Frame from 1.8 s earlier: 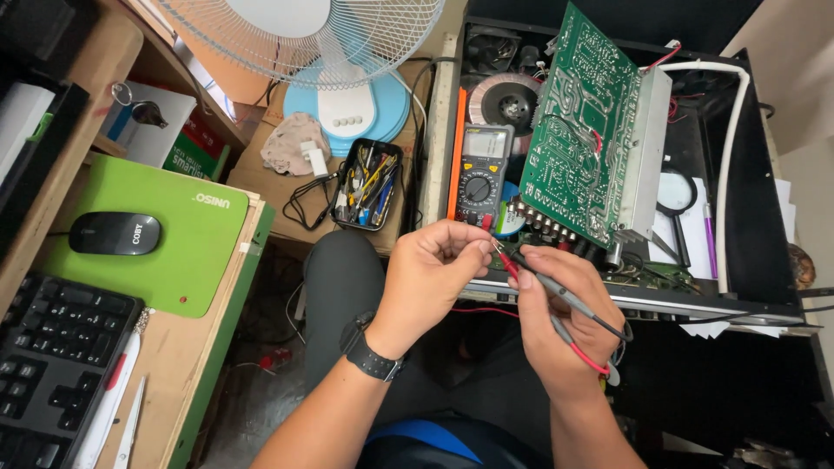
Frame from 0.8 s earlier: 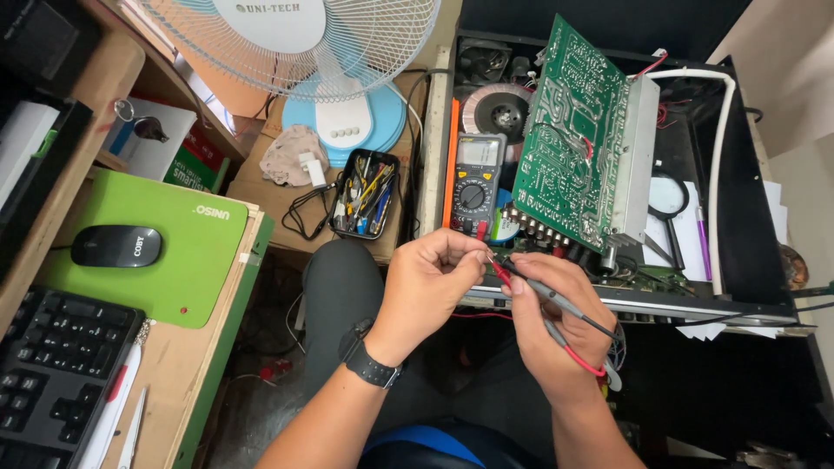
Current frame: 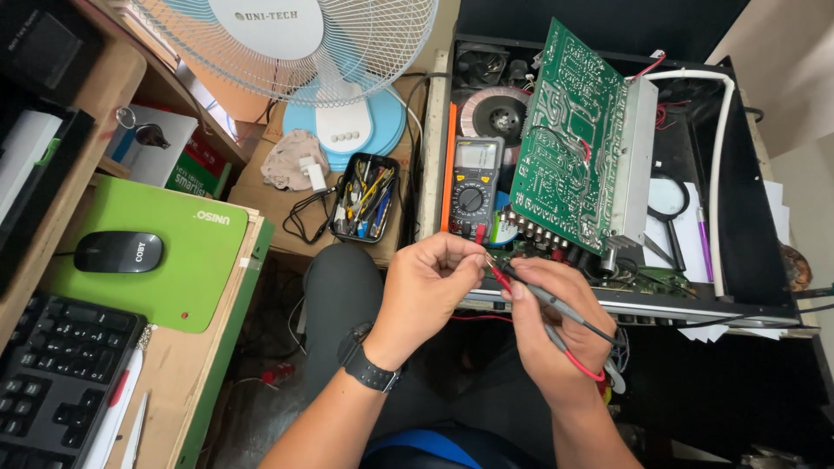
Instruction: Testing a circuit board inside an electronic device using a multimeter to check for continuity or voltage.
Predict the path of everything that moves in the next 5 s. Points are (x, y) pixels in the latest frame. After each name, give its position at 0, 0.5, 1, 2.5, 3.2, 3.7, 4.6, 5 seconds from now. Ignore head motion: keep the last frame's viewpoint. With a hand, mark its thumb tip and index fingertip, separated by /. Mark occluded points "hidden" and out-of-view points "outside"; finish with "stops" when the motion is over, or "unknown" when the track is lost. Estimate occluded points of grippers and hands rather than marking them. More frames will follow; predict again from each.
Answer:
red multimeter probe: (529, 307) (531, 312) (524, 310) (580, 318) (602, 321) (619, 324) (610, 332) (565, 317)
black multimeter probe: (543, 296) (546, 300) (538, 297) (600, 297) (623, 302) (641, 305) (627, 313) (587, 298)
left hand: (480, 259)/(486, 258) (472, 250)/(481, 243) (473, 246)/(483, 249) (453, 179)/(467, 178) (468, 176)/(470, 196) (466, 185)/(458, 186) (473, 186)/(451, 187) (469, 255)/(474, 248)
right hand: (515, 285)/(515, 271) (519, 287)/(524, 274) (509, 284)/(515, 271) (572, 287)/(576, 276) (598, 292)/(601, 278) (614, 295)/(619, 280) (597, 302)/(601, 287) (554, 286)/(559, 275)

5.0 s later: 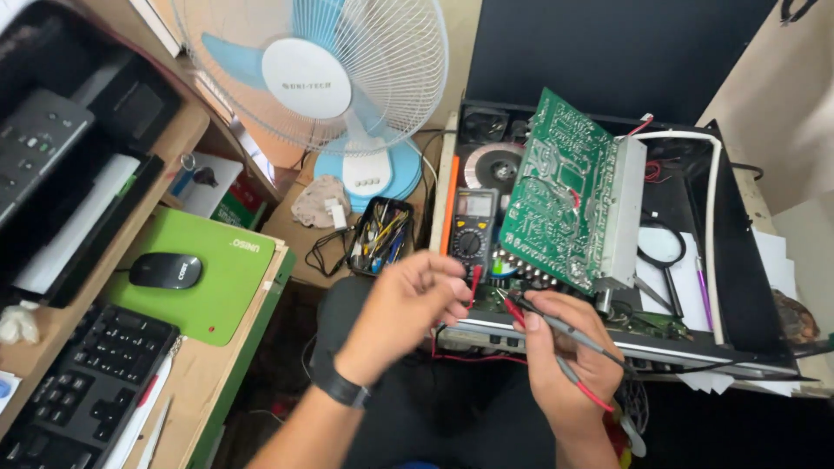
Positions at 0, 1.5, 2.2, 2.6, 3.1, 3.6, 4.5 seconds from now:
red multimeter probe: (542, 343) (491, 349) (491, 349) (505, 346) (502, 346) (499, 348) (497, 351)
black multimeter probe: (562, 326) (504, 334) (504, 334) (521, 331) (516, 331) stops
left hand: (459, 283)/(464, 278) (453, 298)/(456, 303) (452, 300)/(459, 303) (442, 290)/(449, 291) (455, 303)/(459, 297) (452, 306)/(459, 296) (444, 308)/(457, 305)
right hand: (532, 314)/(537, 304) (475, 322)/(474, 309) (476, 322)/(474, 308) (492, 322)/(493, 307) (487, 323)/(486, 307) (484, 324)/(484, 308) (480, 323)/(479, 310)

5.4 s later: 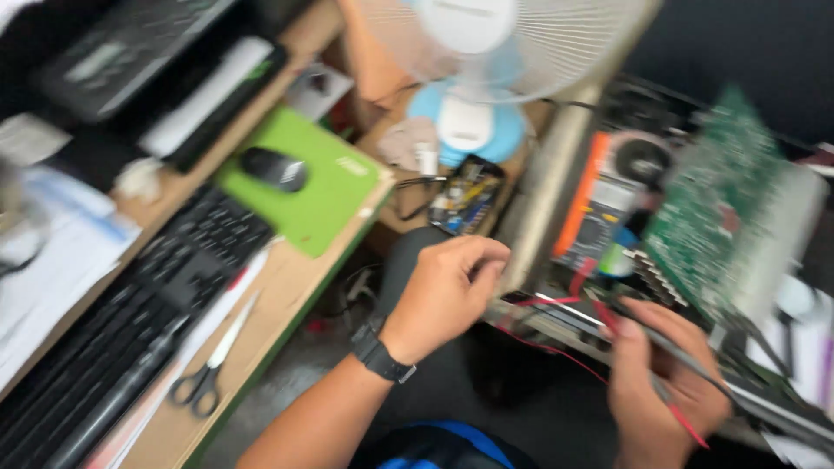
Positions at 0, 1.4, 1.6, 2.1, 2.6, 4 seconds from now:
red multimeter probe: (641, 365) (711, 406) (744, 428) (748, 429) (653, 328) (672, 407)
black multimeter probe: (659, 339) (735, 379) (761, 394) (742, 379) (657, 295) (692, 378)
green circuit board with heatsink: (723, 208) (723, 208) (723, 208) (723, 208) (723, 208) outside
left hand: (492, 266)/(505, 261) (558, 302)/(561, 300) (644, 346)/(646, 334) (721, 387)/(751, 365) (628, 301)/(637, 302) (666, 368)/(672, 366)
right hand: (630, 316)/(632, 309) (696, 362)/(688, 349) (725, 382)/(710, 367) (706, 371)/(693, 355) outside/(658, 428) outside/(818, 222)

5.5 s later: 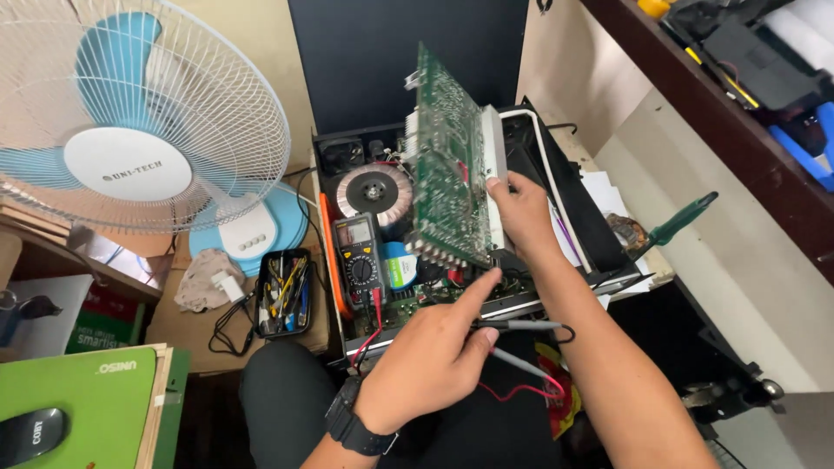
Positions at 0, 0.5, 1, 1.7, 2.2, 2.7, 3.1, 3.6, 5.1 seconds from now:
red multimeter probe: (511, 358) (498, 346) (484, 346) (445, 341) (425, 309) (421, 300) (415, 282) (447, 280) (447, 268)
black multimeter probe: (519, 324) (500, 315) (484, 323) (447, 326) (450, 326) (526, 245) (502, 226) (498, 234) (499, 237)
green circuit board with heatsink: (456, 167) (451, 169) (442, 188) stops
left hand: (492, 335)/(502, 270) (481, 322)/(463, 254) (457, 327)/(472, 318) (435, 344)/(443, 320) (440, 307)/(451, 309) (444, 289)/(452, 266) (431, 271)/(430, 260) (453, 270)/(449, 267) (453, 261)/(450, 258)
right hand: (492, 180)/(483, 180) (496, 180)/(495, 171) (485, 188)/(502, 172) (478, 193)/(498, 182) (492, 208)/(492, 173) (516, 245)/(503, 243) (484, 226)/(480, 220) (485, 234)/(479, 232) (481, 237)/(478, 234)

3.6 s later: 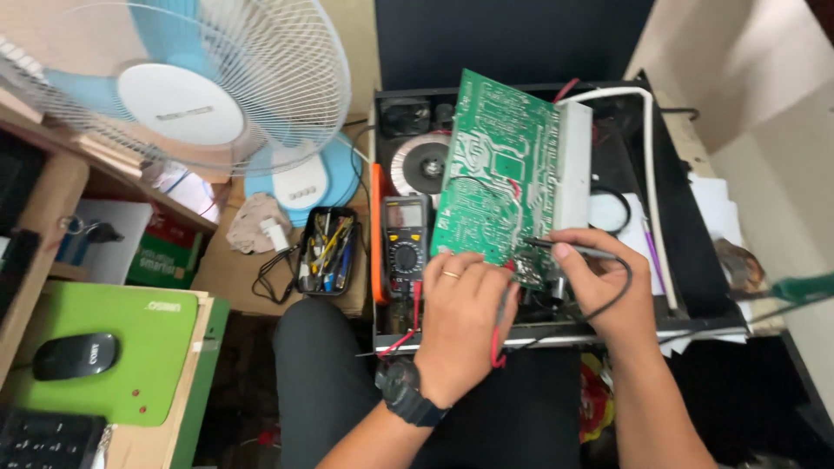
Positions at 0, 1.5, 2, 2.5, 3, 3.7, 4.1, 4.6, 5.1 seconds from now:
red multimeter probe: (504, 297) (506, 283) (505, 284) (505, 285) (504, 285) (503, 285) (503, 283) (500, 283) (484, 254)
left hand: (513, 287)/(510, 282) (516, 275)/(512, 271) (514, 275)/(511, 273) (512, 277)/(509, 274) (511, 277)/(508, 274) (511, 276)/(508, 274) (511, 277)/(508, 274) (513, 274)/(508, 274) (504, 256)/(499, 242)

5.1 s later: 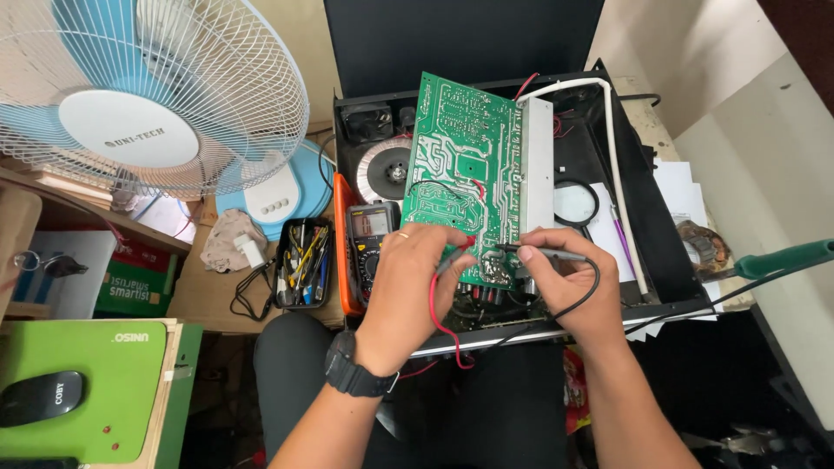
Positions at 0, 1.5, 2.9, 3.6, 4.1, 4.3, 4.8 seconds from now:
red multimeter probe: (451, 258) (454, 259) (468, 267) (466, 268) (456, 263) stops

